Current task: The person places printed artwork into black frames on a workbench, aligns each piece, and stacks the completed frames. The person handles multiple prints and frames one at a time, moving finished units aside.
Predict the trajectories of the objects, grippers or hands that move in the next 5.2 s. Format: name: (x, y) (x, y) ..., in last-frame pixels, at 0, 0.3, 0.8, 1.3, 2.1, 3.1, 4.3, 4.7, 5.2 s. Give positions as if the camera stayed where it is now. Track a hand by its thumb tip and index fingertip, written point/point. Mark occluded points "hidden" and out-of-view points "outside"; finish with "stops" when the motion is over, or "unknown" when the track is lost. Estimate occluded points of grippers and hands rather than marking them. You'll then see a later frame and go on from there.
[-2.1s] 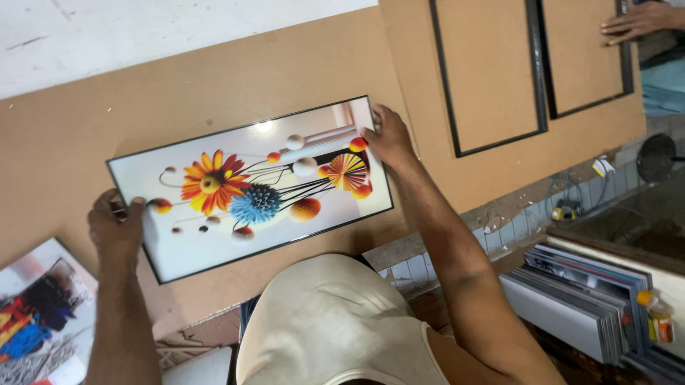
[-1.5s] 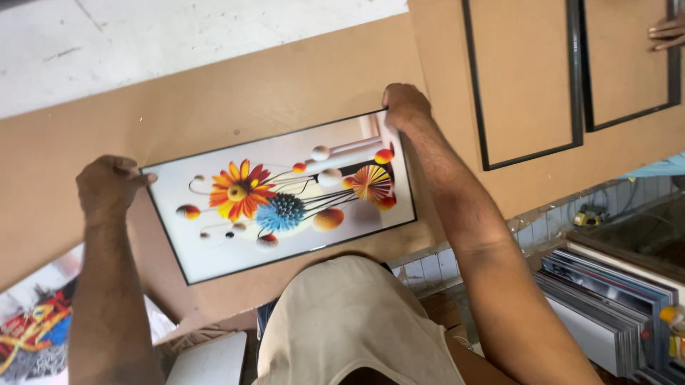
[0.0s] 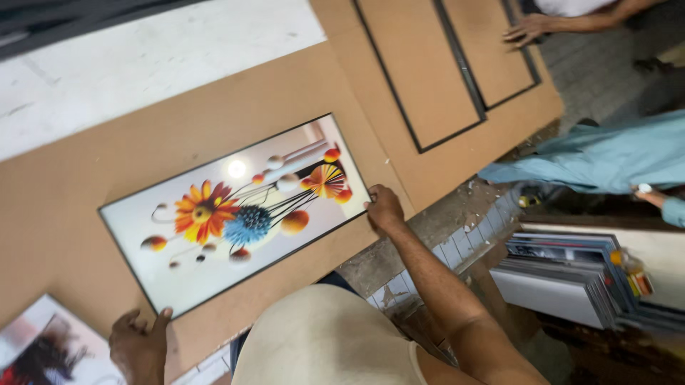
framed orange and blue flower picture: (240, 214) (240, 207) (134, 86) outside outside hidden hidden hidden hidden
colorful calligraphy print: (48, 353) (48, 353) (48, 353) (48, 353) (48, 353) (48, 353) outside outside outside
black rectangular frame: (417, 59) (417, 59) (417, 59) (417, 59) (417, 59) (298, 98) (241, 226) stops
left hand: (173, 310)/(139, 316) (172, 297)/(152, 296) outside unknown
right hand: (364, 203)/(370, 192) (354, 190)/(359, 178) (387, 131)/(381, 112) outside outside (235, 130)/(260, 121) outside/(138, 371) outside/(123, 376) outside/(127, 376)

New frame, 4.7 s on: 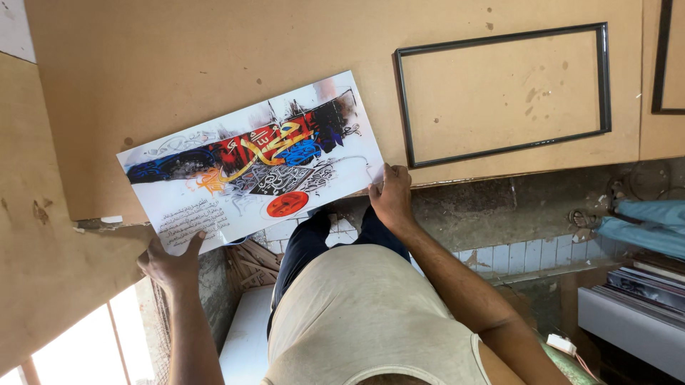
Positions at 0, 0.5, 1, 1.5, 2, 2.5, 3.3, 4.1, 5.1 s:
colorful calligraphy print: (255, 163) (254, 165) (261, 164) (253, 176) (284, 146) (509, 94) (513, 90) (496, 95) (538, 74)
left hand: (205, 230)/(153, 233) (206, 234)/(156, 238) (191, 244)/(180, 250) (154, 242)/(149, 253) (195, 181)/(175, 152) (410, 145)/(399, 123) (419, 146)/(402, 121) (409, 163)/(398, 158) (458, 79)/(419, 50)
right hand: (372, 186)/(385, 165) (372, 178)/(386, 167) (375, 178)/(385, 167) (377, 175)/(386, 168) (442, 165)/(440, 149) (606, 131)/(613, 114) (604, 124)/(611, 101) (594, 133)/(595, 128) (606, 27)/(608, 21)

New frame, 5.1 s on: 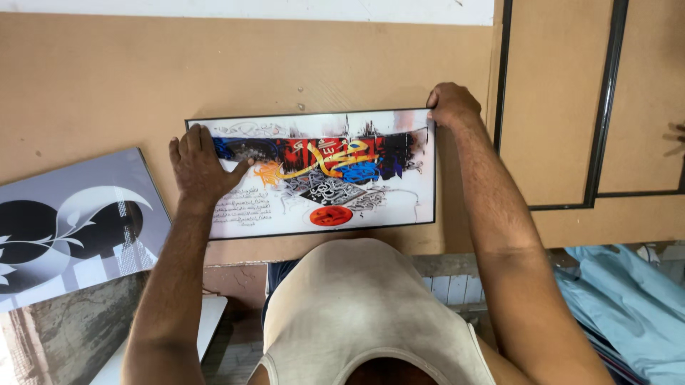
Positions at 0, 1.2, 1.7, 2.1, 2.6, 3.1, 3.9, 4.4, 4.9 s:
colorful calligraphy print: (316, 173) (315, 175) (273, 73) hidden outside outside hidden hidden hidden
black rectangular frame: (316, 173) (315, 175) (275, 72) hidden outside outside hidden hidden hidden
left hand: (251, 162)/(203, 129) (230, 228)/(192, 218) (14, 160)/(15, 123) unknown
right hand: (429, 114)/(430, 107) (408, 216)/(436, 197) (499, 182)/(500, 155) unknown

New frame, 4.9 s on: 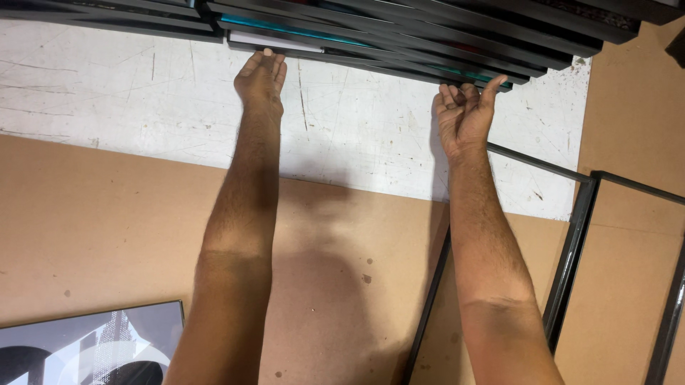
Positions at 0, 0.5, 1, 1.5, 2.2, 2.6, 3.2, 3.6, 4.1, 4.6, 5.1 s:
purple print with white lotus: (86, 351) (86, 351) outside (46, 376) outside outside outside outside outside outside (365, 381)
black rectangular frame: (508, 278) (501, 282) (398, 308) (365, 354) (356, 374) (356, 374) (356, 374) (356, 374) (358, 368) (361, 365) (362, 356)
stack of black framed pictures: (396, 34) (405, 167) stops
left hand: (272, 48)/(264, 47) (280, 168)/(263, 151) outside outside outside outside outside outside/(202, 383) outside/(225, 368) outside outside
right hand: (510, 71)/(459, 79) (433, 212)/(483, 192) outside/(383, 384) outside outside outside outside outside outside/(491, 377) outside outside

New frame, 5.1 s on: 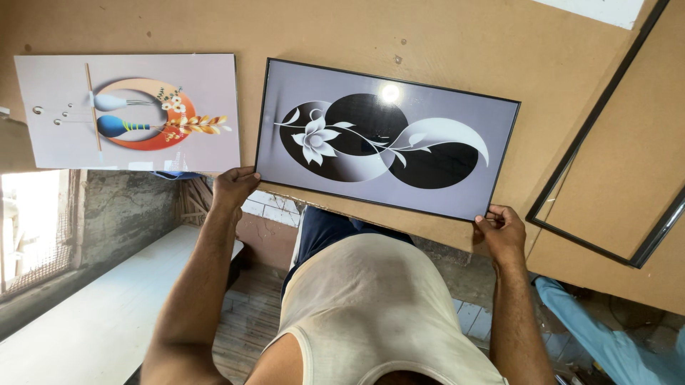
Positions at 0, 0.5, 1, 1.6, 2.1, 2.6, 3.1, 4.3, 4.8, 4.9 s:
purple print with white lotus: (383, 139) (362, 140) (363, 140) (361, 144) (365, 145) (376, 140) (393, 140) outside outside outside
black rectangular frame: (383, 139) (366, 141) (368, 141) (366, 145) (369, 146) (376, 140) (389, 140) outside stops
black rectangular frame: (626, 150) (626, 150) (626, 150) (626, 150) (641, 130) (615, 128) stops
left hand: (258, 175)/(254, 170) (261, 175)/(253, 168) (264, 176)/(247, 163) (306, 102)/(282, 70) (362, 209)/(355, 161) (358, 204)/(356, 164) (284, 170)/(250, 143) outside outside outside
right hand: (478, 218)/(486, 209) (477, 213)/(490, 210) (480, 208)/(496, 203) (518, 105)/(522, 97) (606, 19)/outside (387, 126)/(404, 76) (471, 199)/(499, 201) outside outside (320, 29)/outside

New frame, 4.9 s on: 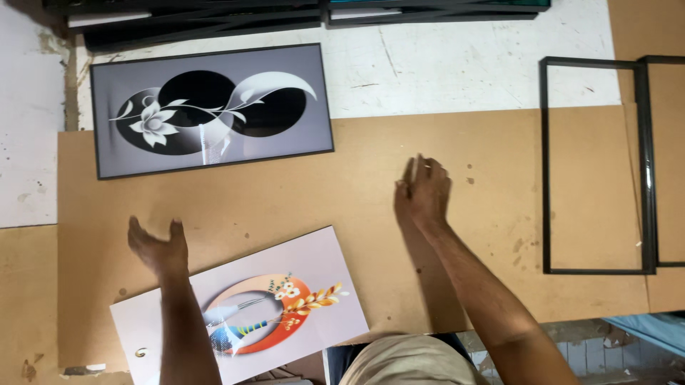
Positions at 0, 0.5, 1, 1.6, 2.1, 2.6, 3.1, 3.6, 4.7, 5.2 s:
pink print with vases and orange ring: (244, 319) (244, 319) (257, 321) (237, 309) (239, 318) (239, 316) (241, 314) (242, 316) (234, 333) (331, 304)
black rectangular frame: (597, 166) (565, 165) (468, 237) (499, 244) stops
left hand: (179, 219)/(128, 213) (279, 345)/(255, 351) (290, 351)/(285, 353) outside outside outside (176, 382)/outside (177, 381)/outside (139, 380)/(130, 378) (218, 348)/(210, 329)
right hand: (403, 183)/(425, 155) (545, 240)/(552, 228) (579, 301)/(576, 294) (451, 329)/(450, 310) (352, 340)/(364, 313) (353, 336)/(366, 315) (350, 338)/(367, 316) (350, 335)/(370, 318) (358, 355)/(357, 332) (492, 334)/(495, 310)

